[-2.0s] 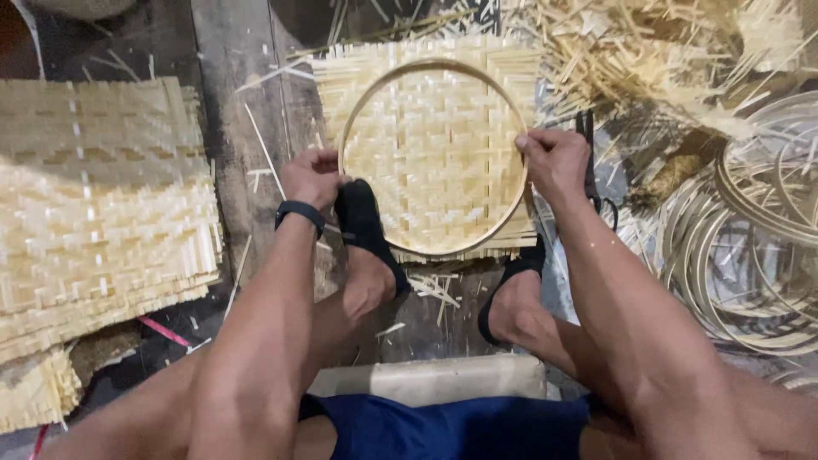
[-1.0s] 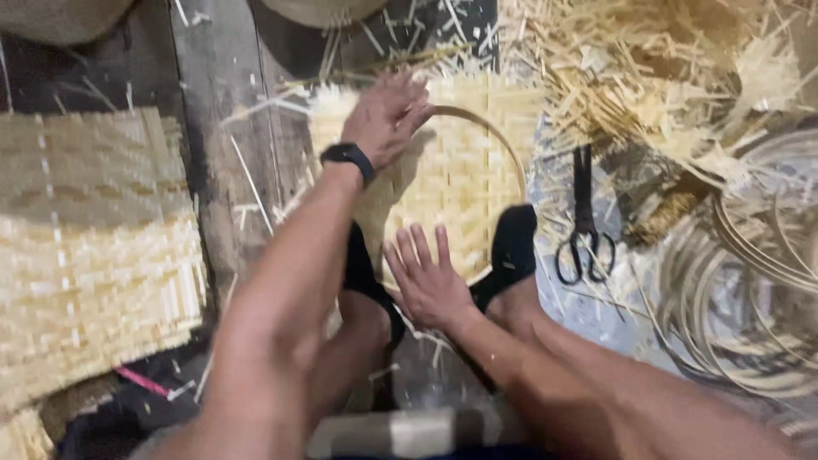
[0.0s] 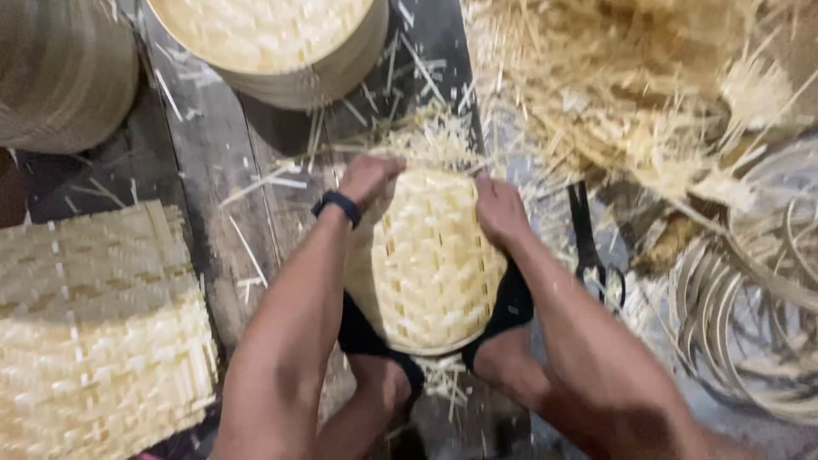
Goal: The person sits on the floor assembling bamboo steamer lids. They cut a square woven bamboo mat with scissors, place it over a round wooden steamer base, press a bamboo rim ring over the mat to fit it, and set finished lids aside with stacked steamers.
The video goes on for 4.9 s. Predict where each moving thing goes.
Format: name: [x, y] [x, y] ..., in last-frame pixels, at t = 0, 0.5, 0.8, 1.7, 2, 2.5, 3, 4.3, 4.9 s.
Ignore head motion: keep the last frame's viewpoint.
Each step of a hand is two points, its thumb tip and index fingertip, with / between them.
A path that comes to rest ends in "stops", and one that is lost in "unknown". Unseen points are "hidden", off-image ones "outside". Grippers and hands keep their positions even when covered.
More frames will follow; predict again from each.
bamboo rim ring: [428, 259] [403, 324] [403, 324] [461, 270] [448, 279] [446, 262] [442, 270] [448, 276] [446, 285]
woven bamboo mat: [431, 259] [403, 324] [403, 324] [461, 270] [448, 279] [446, 262] [442, 270] [448, 274] [446, 282]
round wooden mold: hidden hidden hidden [460, 267] [450, 278] [446, 261] [442, 268] [448, 276] [446, 285]
black scissors: [589, 256] [589, 256] [589, 256] [589, 256] [579, 263] [583, 273] [538, 243] [537, 223] [535, 233]
left hand: [402, 165]/[393, 182] [250, 240]/[259, 254] [314, 241]/[314, 241] [334, 242]/[357, 236] [447, 250]/[389, 228] [508, 279]/[462, 227] [504, 272]/[486, 237] [477, 339]/[485, 311] [479, 246]/[405, 242]
right hand: [481, 176]/[479, 195] [622, 218]/[640, 205] [526, 265]/[529, 260] [573, 247]/[538, 244] [565, 293]/[593, 274] [579, 312]/[600, 304] [564, 281]/[580, 271] [568, 253]/[582, 243] [566, 266]/[590, 243]

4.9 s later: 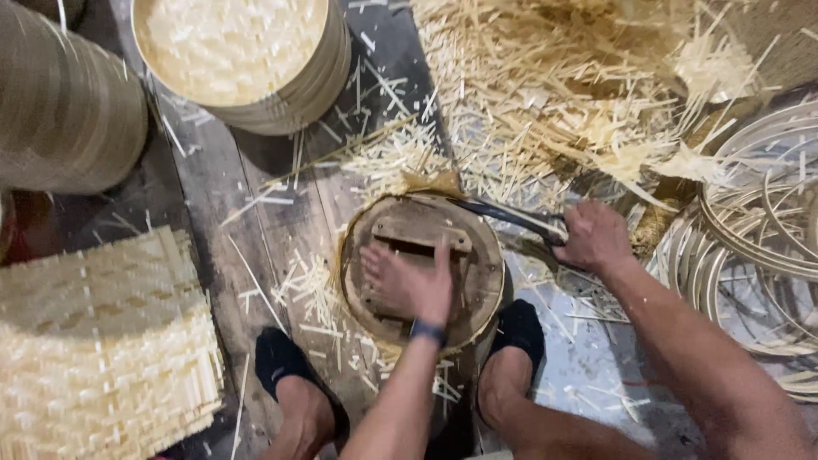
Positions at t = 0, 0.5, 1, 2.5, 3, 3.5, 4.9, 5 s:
bamboo rim ring: [423, 273] [419, 269] [421, 273] [413, 275] [407, 281] [411, 280] [413, 289] [413, 288]
woven bamboo mat: [423, 271] [419, 269] [421, 273] [413, 275] [407, 281] [411, 280] hidden hidden
round wooden mold: [423, 273] [419, 269] [421, 273] [413, 275] [407, 281] [411, 282] stops
black scissors: [518, 220] [512, 216] [490, 227] [482, 210] [472, 215] [462, 211] [457, 211] [456, 208]
left hand: [454, 234]/[382, 234] [462, 237]/[387, 222] [472, 264]/[406, 223] [453, 315]/[445, 243] [473, 272]/[411, 251] [475, 300]/[425, 258] [405, 349]/[431, 310] [406, 345]/[435, 311]
right hand: [552, 251]/[576, 225] [541, 239]/[563, 226] [523, 259]/[549, 236] [515, 236]/[537, 219] [502, 241]/[528, 214] [505, 229]/[526, 219] [496, 234]/[527, 214] [495, 232]/[522, 216]

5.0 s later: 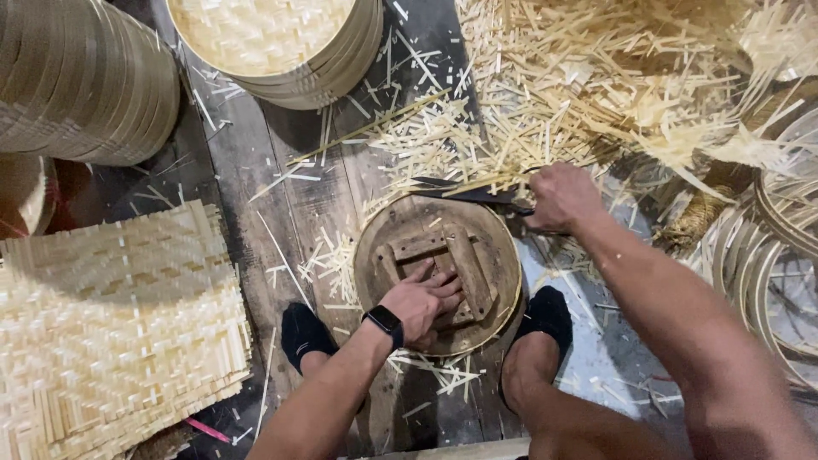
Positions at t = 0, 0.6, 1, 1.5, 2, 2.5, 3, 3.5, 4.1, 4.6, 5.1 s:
bamboo rim ring: [437, 275] [447, 276] [441, 274] [438, 271] [442, 247] [439, 255] [435, 232] [531, 279] [363, 218] [418, 228] outside
woven bamboo mat: hidden hidden hidden hidden hidden hidden [429, 227] [531, 272] [363, 223] [415, 232] outside
round wooden mold: [437, 275] [445, 282] [439, 279] [435, 273] [442, 245] [440, 250] [458, 242] [464, 249] [470, 256] [448, 248] [427, 240]
black scissors: [483, 194] [586, 184] stops
left hand: [429, 332]/[459, 298] [445, 176]/[434, 193] [463, 195]/[444, 193] [386, 210]/[377, 208] [370, 283]/[368, 288] [413, 333]/[403, 332] [414, 303]/[387, 277] [565, 376]/[545, 310] [238, 190]/[246, 184] [511, 240]/[493, 201] [342, 132]/[362, 122]
right hand: [523, 219]/[553, 203] [548, 243]/[564, 228] [510, 250]/[516, 253] [510, 280]/[516, 275] [515, 275]/[518, 276] [509, 293]/[518, 292] [492, 212]/[452, 218] [597, 270]/[550, 252] [543, 256]/[503, 251] [547, 277]/[532, 289] [556, 279]/[531, 286]

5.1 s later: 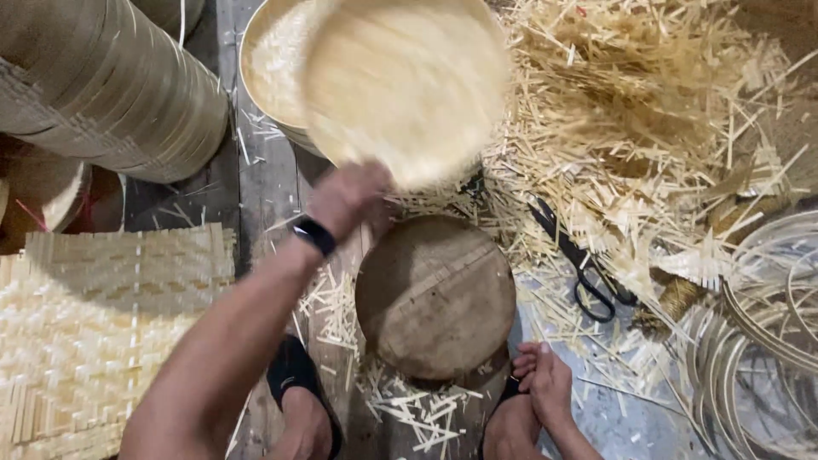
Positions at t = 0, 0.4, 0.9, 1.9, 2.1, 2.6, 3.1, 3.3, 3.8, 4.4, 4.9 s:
bamboo rim ring: [405, 84] [309, 51] [322, 102] stops
woven bamboo mat: [405, 84] [309, 51] [322, 102] stops
woven bamboo mat: [109, 332] [109, 332] [109, 332] [405, 274] [406, 287] [419, 291] [415, 277] [456, 288] [420, 287] [417, 283] [405, 293]
bamboo rim ring: hidden hidden hidden hidden hidden hidden hidden hidden hidden outside [744, 233]
left hand: [370, 183]/[388, 177] [320, 126]/[334, 124] [272, 248]/[221, 213] [359, 412]/[376, 388] [368, 402]/[371, 362] [344, 300]/[332, 299] [337, 299]/[328, 294] [413, 357]/[417, 352] [343, 305]/[331, 300] [351, 297]/[322, 286] [339, 259]/[325, 234]
right hand: [545, 343]/[521, 348] [538, 348]/[516, 354] [513, 330]/[499, 345] [549, 287]/[503, 287] [503, 312]/[504, 308] [421, 328]/[427, 282] [411, 323]/[410, 284] [413, 324]/[415, 289] [416, 330]/[414, 289] outside [784, 405]/[801, 399]

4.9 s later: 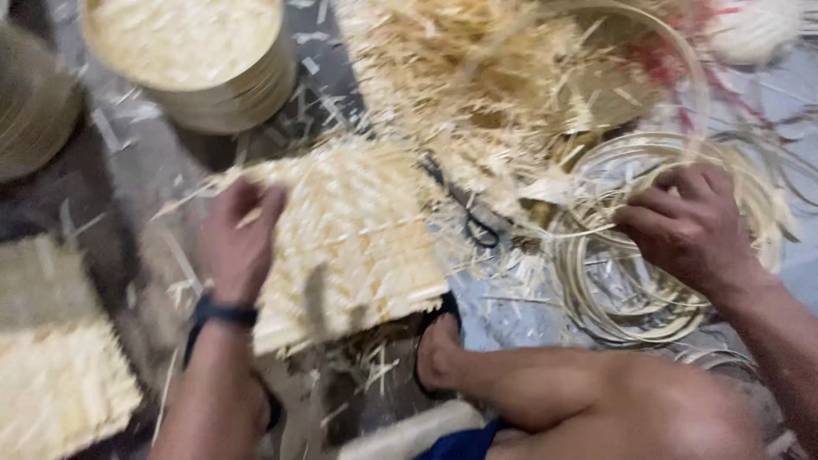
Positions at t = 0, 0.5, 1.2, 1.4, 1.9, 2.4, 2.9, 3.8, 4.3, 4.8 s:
woven bamboo mat: [339, 245] [339, 245] [339, 245] [339, 245] [339, 245] [339, 245] [351, 225] [355, 246] [337, 243] [352, 251]
bamboo rim ring: [582, 115] [343, 193] [350, 241] [347, 241] [347, 240] [349, 233] [359, 238] [355, 249] [337, 245] [352, 252]
left hand: [278, 190]/[256, 177] [202, 219]/[229, 207] [269, 259]/[257, 246] [272, 265]/[258, 258] [275, 267]/[264, 266] [276, 266]/[266, 261] [330, 166]/[326, 161] [322, 169]/[322, 180] [248, 231]/[240, 227] [256, 242]/[276, 251]
right hand: [622, 225]/[629, 216] [449, 172]/[451, 122] [413, 214]/[416, 198] [412, 215]/[418, 205] [414, 213]/[421, 208] [416, 214]/[421, 212] [334, 318]/[325, 273] [384, 167]/[390, 184] [454, 141]/[465, 159] [426, 212]/[426, 225]

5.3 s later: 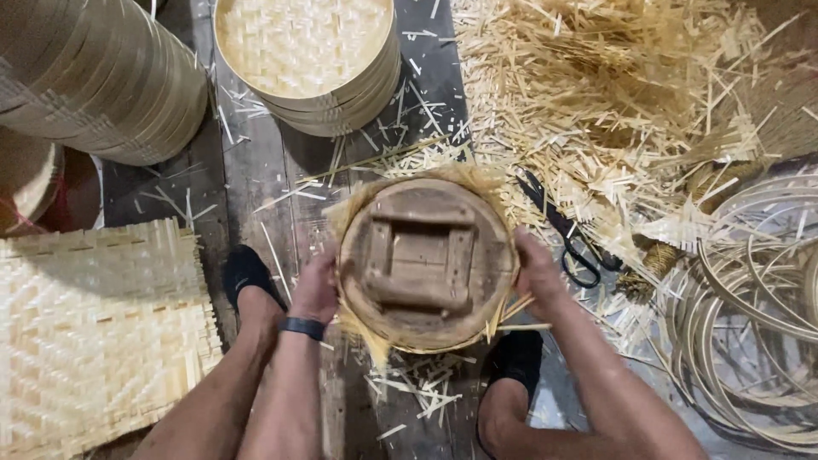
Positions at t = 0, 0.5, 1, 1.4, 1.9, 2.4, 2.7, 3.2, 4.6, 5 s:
round wooden mold: [426, 263] [434, 277] [434, 278] [433, 278] [428, 282] [432, 293] [428, 300] [426, 291] [419, 284] [421, 294]
black scissors: [562, 230] [569, 227] [566, 285] [518, 259] [530, 248] [512, 243] [515, 250] [521, 248] [508, 238] [506, 239]
woven bamboo mat: [426, 263] [433, 278] [433, 279] [432, 279] [426, 283] [431, 294] [426, 301] [424, 292] [418, 285] [420, 295]
bamboo rim ring: [426, 264] [433, 278] [433, 279] [432, 279] [426, 283] [430, 294] [426, 301] [424, 292] [418, 285] [420, 295]
left hand: [319, 245]/[345, 251] [438, 218]/[425, 188] [431, 218]/[408, 185] [478, 281]/[409, 232] [467, 304]/[436, 238] [461, 331]/[462, 259] [462, 329]/[451, 255] [469, 325]/[449, 258] [460, 334]/[440, 282] [436, 340]/[441, 293]
right hand: [529, 228]/[501, 242] [583, 271]/[605, 250] [558, 314]/[579, 313] [535, 289]/[562, 289] [548, 266]/[570, 259] [543, 271]/[561, 253] [542, 268]/[557, 256] [542, 263]/[558, 252] [535, 254]/[558, 251] [536, 252]/[551, 244]

